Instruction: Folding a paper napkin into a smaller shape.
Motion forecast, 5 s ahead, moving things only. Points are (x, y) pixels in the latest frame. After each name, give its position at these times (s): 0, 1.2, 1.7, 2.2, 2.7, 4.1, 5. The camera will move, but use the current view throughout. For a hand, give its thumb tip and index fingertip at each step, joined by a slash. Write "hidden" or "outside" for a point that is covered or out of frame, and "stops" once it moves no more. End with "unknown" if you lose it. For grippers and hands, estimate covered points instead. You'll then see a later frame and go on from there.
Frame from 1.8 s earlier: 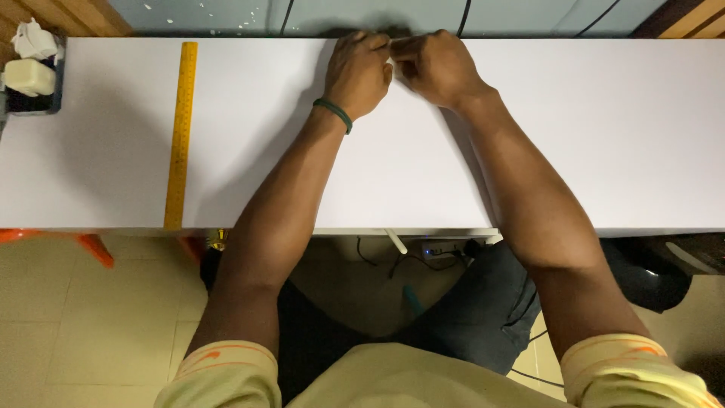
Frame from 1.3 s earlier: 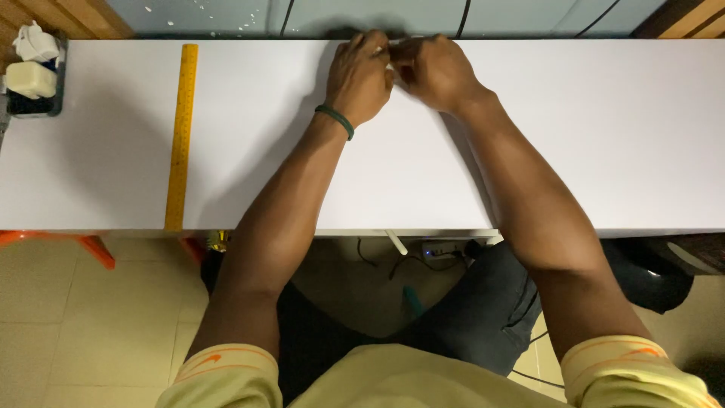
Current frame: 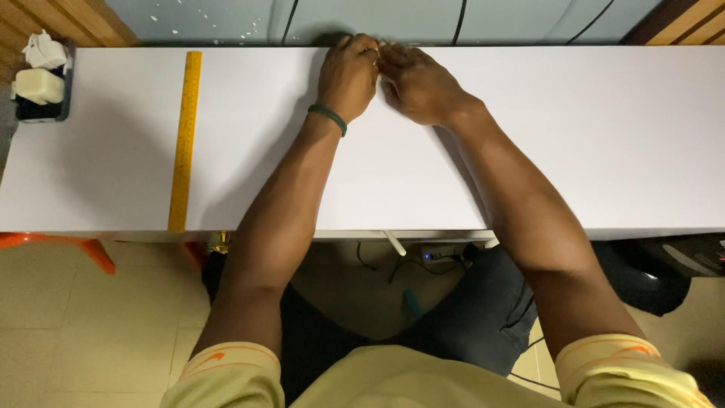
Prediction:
white paper napkin: hidden (381, 84) (382, 85) (383, 81) (387, 80) (394, 111) (393, 113)
left hand: (374, 66)/(375, 63) (381, 81)/(377, 76) (381, 87)/(377, 85) (383, 80)/(381, 77) (377, 79)/(377, 81) (386, 89)/(383, 92) (380, 93)/(380, 94)
right hand: (383, 81)/(379, 62) (389, 87)/(382, 80) (385, 92)/(383, 86) (391, 85)/(387, 82) (394, 82)/(391, 81) (396, 92)/(391, 93) (399, 99)/(396, 99)

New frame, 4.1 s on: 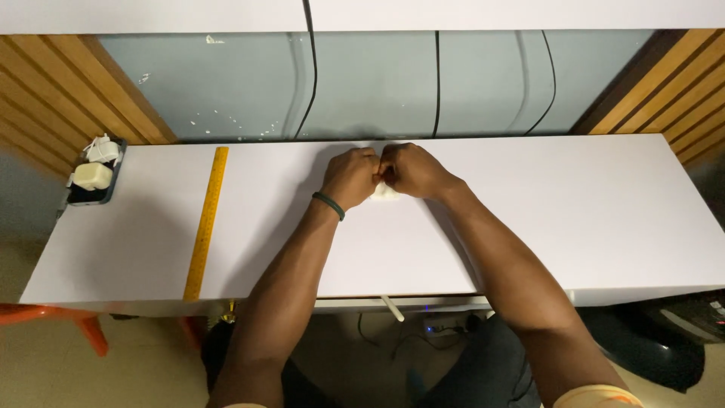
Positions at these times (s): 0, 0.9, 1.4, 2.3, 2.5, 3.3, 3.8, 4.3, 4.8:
white paper napkin: (385, 190) (385, 192) (385, 194) (388, 200) (388, 200) (391, 205) (390, 205) (393, 203) (392, 200)
left hand: (378, 173)/(375, 175) (374, 175)/(373, 177) (367, 181)/(373, 177) (376, 199)/(382, 190) (372, 195)/(381, 186) (380, 195)/(383, 188) stops
right hand: (386, 176)/(381, 177) (389, 181)/(387, 181) (390, 185)/(388, 184) (396, 194)/(388, 192) (392, 192)/(387, 190) (395, 193)/(395, 192) (395, 194)/(393, 192) stops

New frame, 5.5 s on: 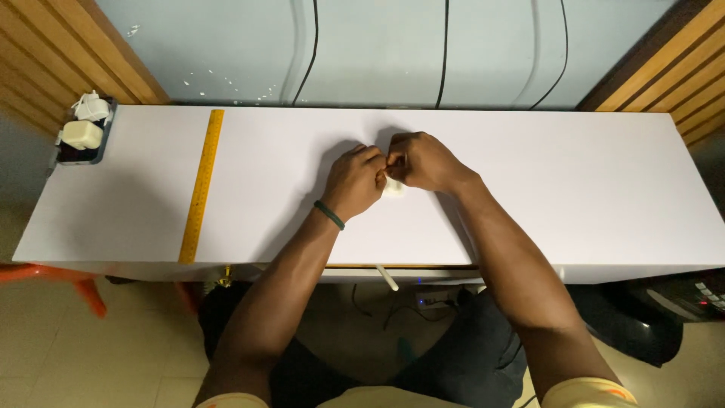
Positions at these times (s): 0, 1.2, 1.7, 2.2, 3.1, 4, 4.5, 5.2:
white paper napkin: (393, 187) (388, 176) (389, 173) (390, 177) (373, 166) (374, 147) (380, 155) (381, 144)
left hand: (380, 174)/(381, 172) (376, 164)/(377, 162) (378, 166)/(380, 158) (380, 168)/(383, 163) (368, 167)/(367, 153) (363, 143)/(368, 141) stops
right hand: (394, 173)/(393, 169) (390, 163)/(385, 160) (391, 161)/(385, 157) (391, 167)/(383, 162) (373, 181)/(370, 169) (390, 157)/(375, 148) (391, 160)/(377, 150) (391, 152)/(385, 140)

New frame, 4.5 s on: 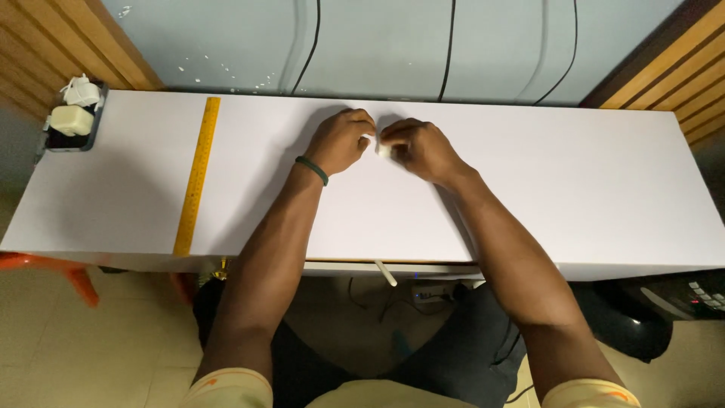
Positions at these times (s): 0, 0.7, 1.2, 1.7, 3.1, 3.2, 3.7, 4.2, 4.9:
white paper napkin: (385, 148) (386, 137) (381, 138) (375, 143) (371, 150) (377, 140) (379, 135) (378, 139) (376, 143)

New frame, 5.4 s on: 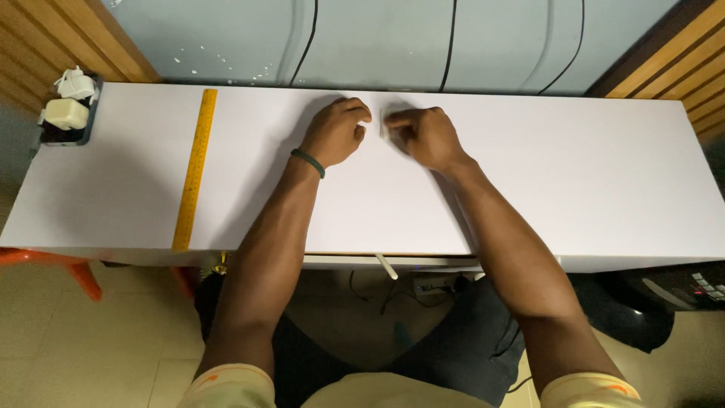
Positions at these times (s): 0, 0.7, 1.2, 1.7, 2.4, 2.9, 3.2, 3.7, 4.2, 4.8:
white paper napkin: (385, 124) (414, 96) (422, 95) (389, 133) (355, 148) (371, 131) (330, 108) (332, 94) (338, 122) (381, 188)
left hand: (361, 128)/(366, 122) (361, 127)/(366, 122) (360, 126)/(365, 121) (356, 121)/(365, 111) (342, 125)/(355, 125) (358, 121)/(373, 116) (314, 104)/(322, 102) (326, 106)/(329, 103) (323, 125)/(336, 125) (373, 187)/(380, 189)
right hand: (411, 136)/(389, 123) (414, 120)/(407, 109) (434, 124)/(416, 101) (398, 141)/(387, 131) (367, 166)/(352, 159) (394, 142)/(373, 123) (396, 138)/(378, 121) (396, 136)/(380, 124) (394, 133)/(382, 122) (393, 130)/(381, 121)

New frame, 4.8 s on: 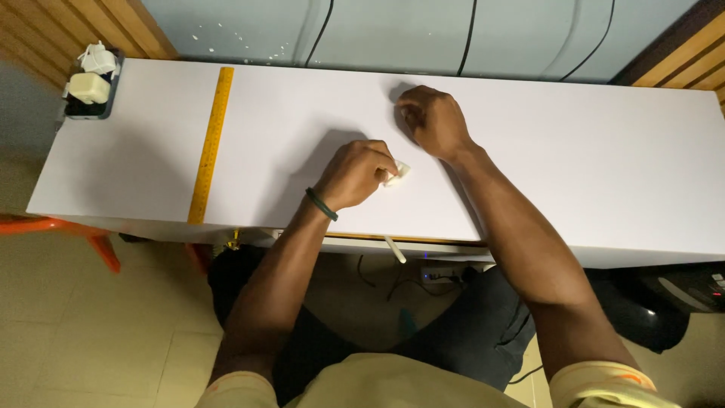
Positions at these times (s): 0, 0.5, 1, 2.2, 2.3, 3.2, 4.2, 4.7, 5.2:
white paper napkin: (395, 173) (377, 121) (390, 115) (393, 113) (413, 97) (395, 127) (388, 143) (393, 140) (384, 142)
left hand: (388, 172)/(394, 174) (365, 137)/(365, 121) (366, 122)/(379, 108) (340, 77)/(341, 58) (323, 70)/(324, 51) (370, 102)/(377, 90) (377, 115)/(389, 101) (383, 133)/(401, 104) (356, 103)/(369, 90)
right hand: (412, 114)/(400, 104) (409, 114)/(399, 103) (391, 109)/(401, 113) (395, 120)/(404, 127) (413, 103)/(422, 110) (401, 139)/(396, 132) (391, 143)/(380, 137) (394, 146)/(387, 131) (385, 154)/(378, 144)

